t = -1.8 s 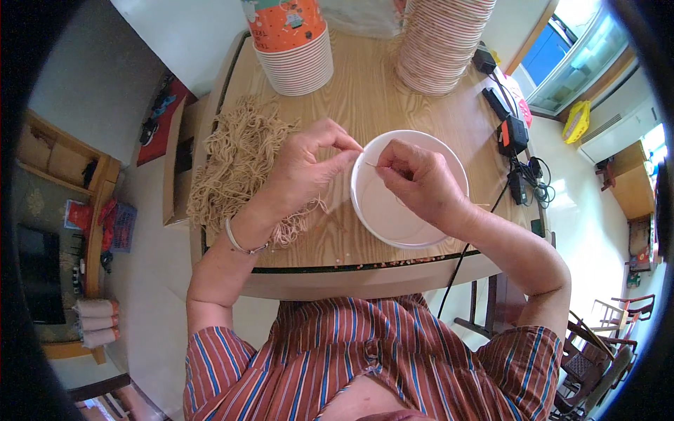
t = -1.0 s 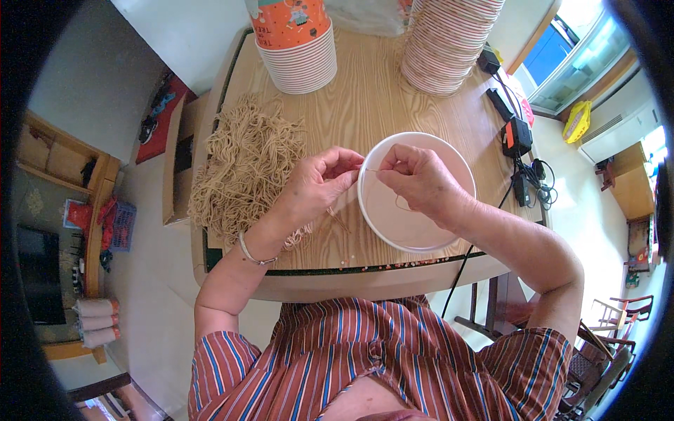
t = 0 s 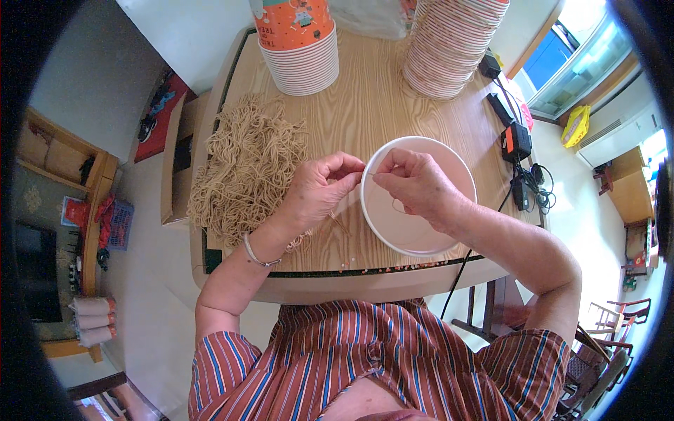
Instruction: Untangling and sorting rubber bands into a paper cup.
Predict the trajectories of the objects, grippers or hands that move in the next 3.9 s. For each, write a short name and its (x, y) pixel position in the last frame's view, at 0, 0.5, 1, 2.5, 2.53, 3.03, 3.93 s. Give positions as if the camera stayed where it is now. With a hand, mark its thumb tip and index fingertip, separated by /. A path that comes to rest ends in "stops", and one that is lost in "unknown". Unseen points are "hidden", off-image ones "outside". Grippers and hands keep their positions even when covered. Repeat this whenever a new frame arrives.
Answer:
tan twine piece: (370, 174) (366, 174) (374, 165) (389, 187) (389, 188) (402, 187) (375, 180)
left hand: (360, 177)/(367, 169) (357, 173)/(360, 170) (353, 151)/(355, 146) (374, 182)/(377, 173) (373, 189)/(376, 181) (379, 209)/(386, 201) (372, 182)/(372, 175)
right hand: (373, 178)/(380, 181) (373, 178)/(378, 182) (389, 178)/(394, 175) (385, 174)/(388, 186) (386, 174)/(389, 186) (386, 171)/(393, 185) (379, 185)/(381, 189)

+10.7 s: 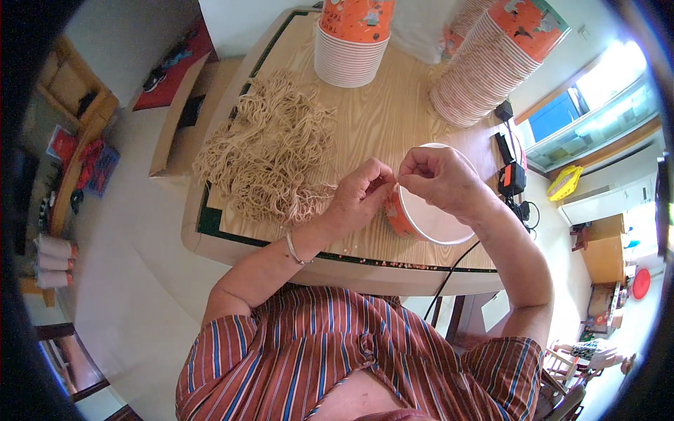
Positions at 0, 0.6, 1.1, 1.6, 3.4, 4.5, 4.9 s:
tan twine piece: (398, 180) (403, 173) (394, 173) (395, 175) (424, 154) (470, 208) hidden
left hand: (393, 186)/(391, 182) (388, 178)/(387, 175) (387, 180)/(387, 178) (387, 186)/(386, 179) (385, 184)/(382, 180) (381, 171)/(381, 166) (392, 179)/(385, 175)
right hand: (403, 182)/(406, 185) (408, 184)/(407, 161) (400, 171)/(403, 168) (399, 172)/(405, 171) (462, 133)/(462, 134) (473, 156)/(469, 158) (474, 200)/(483, 205)

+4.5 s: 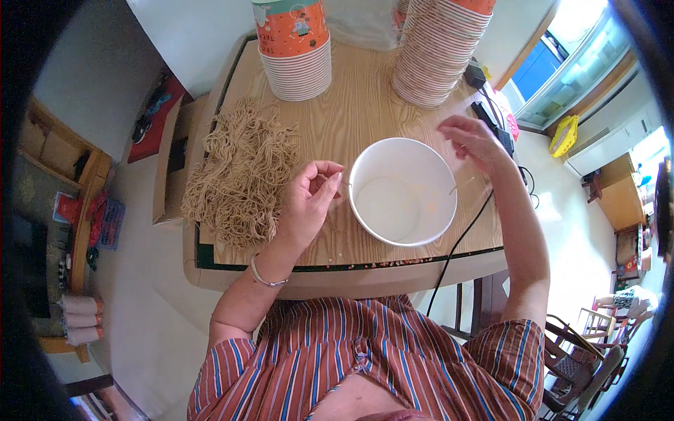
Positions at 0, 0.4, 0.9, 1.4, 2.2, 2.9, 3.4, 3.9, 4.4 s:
orange paper bucket: (402, 192) (405, 191) (407, 196) outside outside outside outside outside outside
tan twine piece: (453, 189) hidden hidden hidden hidden outside outside (451, 2) (449, 5)
left hand: (342, 177)/(342, 172) (354, 182)/(349, 179) (360, 177)/(359, 181) outside outside outside outside outside outside
right hand: (443, 136)/(440, 138) (450, 181)/(463, 185) (450, 193)/(456, 201) (510, 13)/(513, 13) outside outside outside outside outside

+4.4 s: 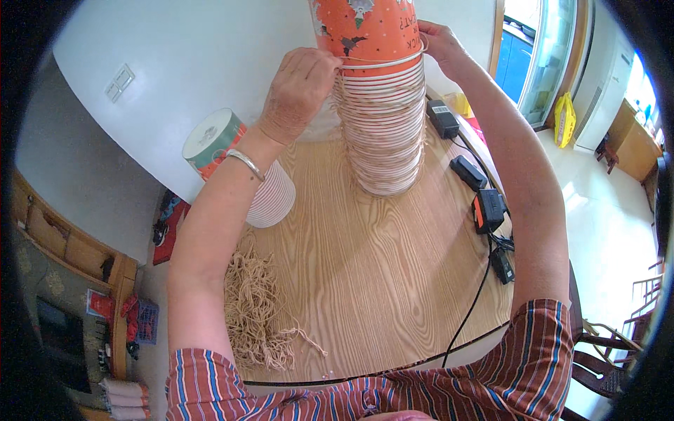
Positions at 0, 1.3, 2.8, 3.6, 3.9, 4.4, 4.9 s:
orange paper bucket: (368, 32) (375, 43) stops
orange paper bucket: (219, 145) (219, 145) (159, 131) (320, 291) (330, 290) (330, 287) (343, 287)
left hand: (331, 73)/(337, 62) (254, 100)/(245, 75) (151, 157)/(123, 116) (324, 338)/(347, 340) (329, 340)/(351, 339) (322, 338)/(345, 339) (336, 342)/(328, 321)
right hand: (403, 33)/(396, 27) (435, 76)/(427, 72) (187, 141)/(206, 80) (358, 299)/(335, 241) (369, 297)/(348, 237) (369, 295)/(355, 238) (386, 263)/(358, 230)

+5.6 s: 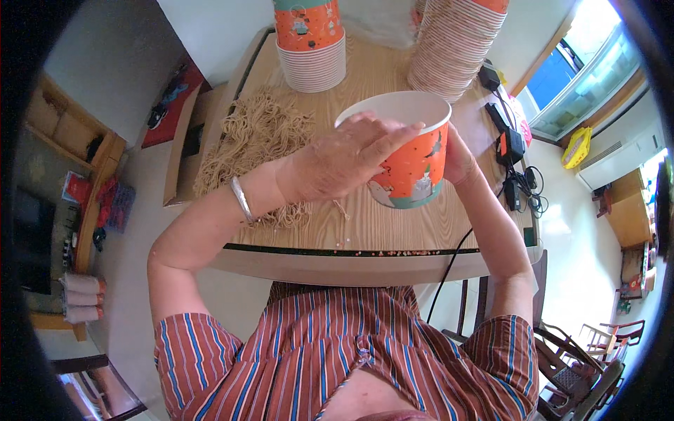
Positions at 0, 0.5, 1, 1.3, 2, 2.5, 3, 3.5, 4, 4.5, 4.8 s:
orange paper bucket: (400, 147) (387, 158) (406, 152) (405, 150) stops
tan twine piece: hidden hidden hidden hidden hidden (301, 170) (302, 175) (297, 194) (326, 216) (328, 221) (335, 234)
left hand: (379, 178)/(421, 129) (383, 213)/(420, 190) (315, 150)/(321, 138) (313, 201)/(315, 193) (308, 191)/(307, 185) (287, 183)/(287, 183) (292, 194)/(289, 189) (274, 193)/(275, 187) (324, 211)/(300, 206) (325, 217)/(314, 220) (337, 223)/(333, 222)
right hand: (437, 116)/(409, 115) (435, 107)/(408, 110) (410, 114)/(401, 111) (406, 104)/(403, 100) (354, 247)/(349, 242) (313, 196)/(313, 198) (303, 180)/(304, 187) (315, 178)/(316, 184) (322, 219)/(331, 217) (333, 225)/(338, 221) (351, 241)/(351, 241)

